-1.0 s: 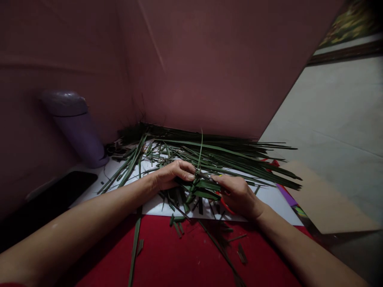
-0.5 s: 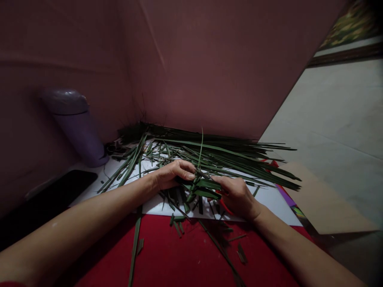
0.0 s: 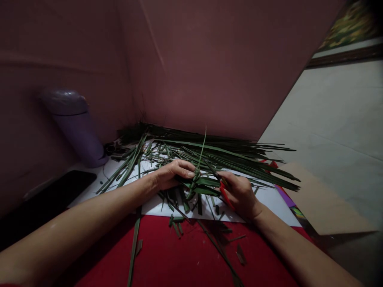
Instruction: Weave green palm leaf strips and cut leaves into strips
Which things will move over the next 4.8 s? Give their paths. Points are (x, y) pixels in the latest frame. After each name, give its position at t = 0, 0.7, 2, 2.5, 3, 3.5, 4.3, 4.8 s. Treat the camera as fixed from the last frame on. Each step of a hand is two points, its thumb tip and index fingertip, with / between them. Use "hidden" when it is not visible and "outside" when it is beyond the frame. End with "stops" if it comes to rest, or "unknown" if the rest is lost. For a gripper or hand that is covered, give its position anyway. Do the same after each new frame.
red and yellow scissors: (223, 188) (221, 189) (220, 188) (219, 188) (219, 190) (218, 191) (229, 174) (239, 172)
woven palm leaf figure: (200, 183) (200, 180) (201, 187) (201, 187) (200, 188) (201, 187) (205, 189) (213, 184)
left hand: (193, 177)/(197, 175) (194, 175)/(194, 169) (193, 182)/(193, 177) (193, 182)/(193, 176) (194, 182)/(194, 176) (194, 181)/(195, 176) (200, 186)/(204, 174) (211, 182)/(210, 170)
right hand: (216, 187)/(215, 176) (212, 193)/(210, 177) (213, 195)/(210, 180) (214, 195)/(210, 180) (213, 196)/(209, 180) (212, 193)/(209, 180) (219, 173)/(222, 162) (225, 169)/(231, 159)

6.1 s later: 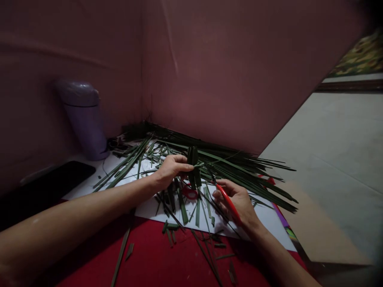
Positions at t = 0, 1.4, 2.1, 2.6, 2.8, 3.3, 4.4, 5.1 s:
woven palm leaf figure: (194, 167) (194, 165) (193, 165) (193, 165) (193, 165) (193, 165) (195, 166) (200, 172)
left hand: (195, 168)/(193, 167) (193, 167)/(192, 165) (193, 167)/(191, 165) (193, 167)/(190, 165) (193, 166)/(190, 165) (193, 166)/(190, 165) (191, 166)/(191, 166) (197, 173)/(199, 173)

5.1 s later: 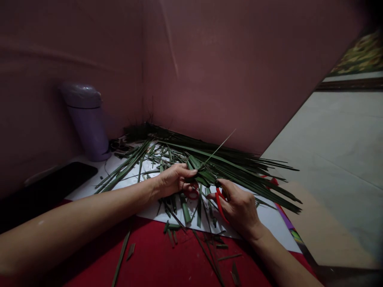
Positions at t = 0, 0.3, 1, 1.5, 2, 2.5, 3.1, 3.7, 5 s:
red and yellow scissors: (220, 195) (219, 196) (220, 195) (220, 195) (229, 191) (224, 193) (221, 194) (221, 194) (213, 185)
woven palm leaf figure: (201, 171) (201, 173) (202, 174) (201, 174) (201, 173) (198, 169) (196, 167) (192, 166) (191, 162)
left hand: (198, 173)/(199, 172) (199, 174)/(199, 173) (199, 176)/(200, 174) (199, 177)/(200, 176) (198, 175)/(199, 171) (197, 173)/(197, 166) (196, 172)/(196, 163) (193, 167)/(192, 164) (191, 160)/(188, 161)
right hand: (212, 194)/(216, 182) (213, 195)/(216, 182) (214, 194)/(217, 180) (215, 193)/(217, 181) (221, 189)/(224, 179) (217, 191)/(220, 181) (215, 192)/(219, 181) (214, 191)/(219, 182) (219, 190)/(214, 179)

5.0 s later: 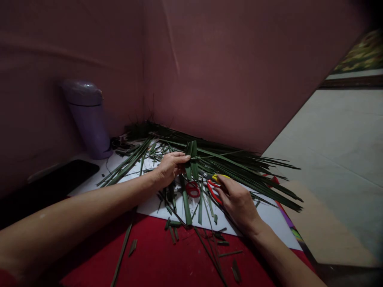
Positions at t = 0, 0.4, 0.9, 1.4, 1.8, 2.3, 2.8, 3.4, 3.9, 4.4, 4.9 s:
woven palm leaf figure: (192, 160) (202, 178) (204, 183) (205, 184) (205, 181) (205, 180) (199, 167) (196, 163) (212, 181) (230, 176) (235, 177)
left hand: (192, 157)/(189, 159) (202, 173)/(198, 175) (205, 179)/(200, 181) (205, 180)/(200, 180) (203, 168)/(202, 177) (201, 181)/(203, 172) (195, 169)/(195, 159) (194, 162)/(191, 155) (214, 180)/(210, 167) (198, 182)/(196, 180) (185, 221)/(198, 221)
right hand: (219, 187)/(215, 177) (217, 189)/(216, 180) (213, 190)/(212, 184) (214, 190)/(212, 187) (215, 189)/(214, 185) (216, 188)/(215, 184) (219, 186)/(217, 180) (220, 185)/(213, 191) (218, 184)/(215, 190) (233, 175)/(230, 179) (238, 177)/(237, 180)

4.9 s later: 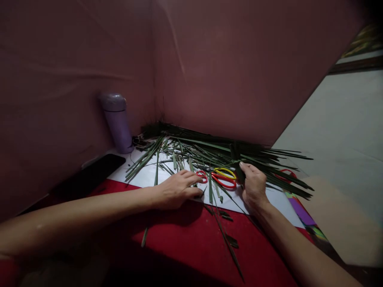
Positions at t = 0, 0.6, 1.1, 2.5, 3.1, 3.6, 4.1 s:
woven palm leaf figure: (238, 163) (230, 164) (230, 167) (228, 166) (205, 164) (203, 158) (198, 160)
left hand: (195, 196)/(205, 197) (193, 184)/(199, 181) (194, 194)/(200, 189) (194, 181)/(197, 182) (194, 176)/(196, 172) (197, 150)/(200, 160) (195, 154)/(197, 155)
right hand: (241, 163)/(240, 166) (232, 164)/(233, 167) (230, 165)/(232, 170) (228, 164)/(229, 171) (205, 159)/(205, 164) (203, 164)/(202, 166) (200, 166)/(198, 169)

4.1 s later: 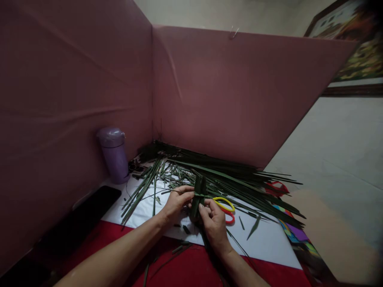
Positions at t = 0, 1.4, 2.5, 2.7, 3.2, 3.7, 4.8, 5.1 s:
woven palm leaf figure: (198, 198) (200, 210) (201, 206) (207, 203) (208, 200) (196, 201) (193, 207) (197, 200)
left hand: (196, 193)/(197, 191) (199, 198)/(197, 206) (204, 210)/(203, 207) (204, 206)/(204, 206) (199, 203)/(188, 219) (202, 210)/(192, 225) (190, 192)/(187, 209) (191, 191)/(189, 208)
right hand: (200, 205)/(199, 206) (210, 201)/(208, 207) (207, 201)/(207, 206) (212, 199)/(211, 204) (215, 195)/(213, 199) (200, 188)/(197, 189) (175, 166)/(172, 163) (193, 166)/(192, 168)

